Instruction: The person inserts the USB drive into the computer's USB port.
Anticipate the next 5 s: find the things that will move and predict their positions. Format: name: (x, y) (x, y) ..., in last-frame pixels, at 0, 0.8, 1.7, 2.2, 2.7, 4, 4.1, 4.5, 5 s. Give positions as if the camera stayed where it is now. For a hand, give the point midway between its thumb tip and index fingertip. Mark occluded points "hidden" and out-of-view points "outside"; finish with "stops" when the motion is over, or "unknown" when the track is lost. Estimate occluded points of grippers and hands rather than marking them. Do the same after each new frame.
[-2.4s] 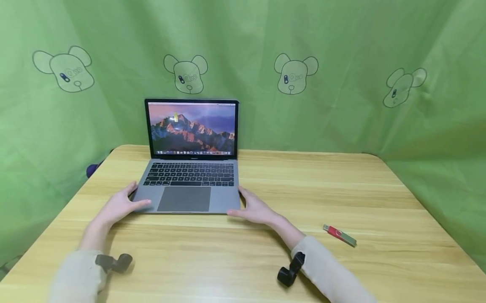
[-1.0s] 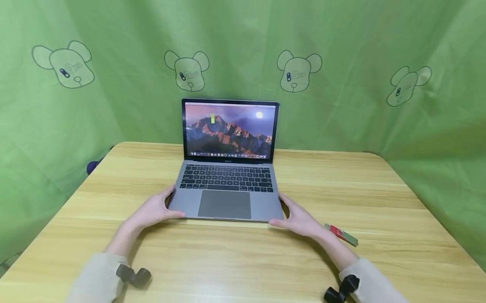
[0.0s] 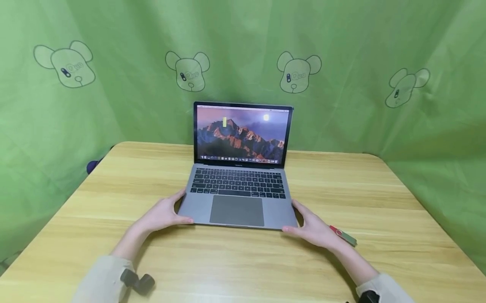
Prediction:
red and silver USB drive: (342, 235) (342, 235) (342, 235) (342, 235) (342, 235) (335, 212) (333, 208) (319, 194) (311, 182)

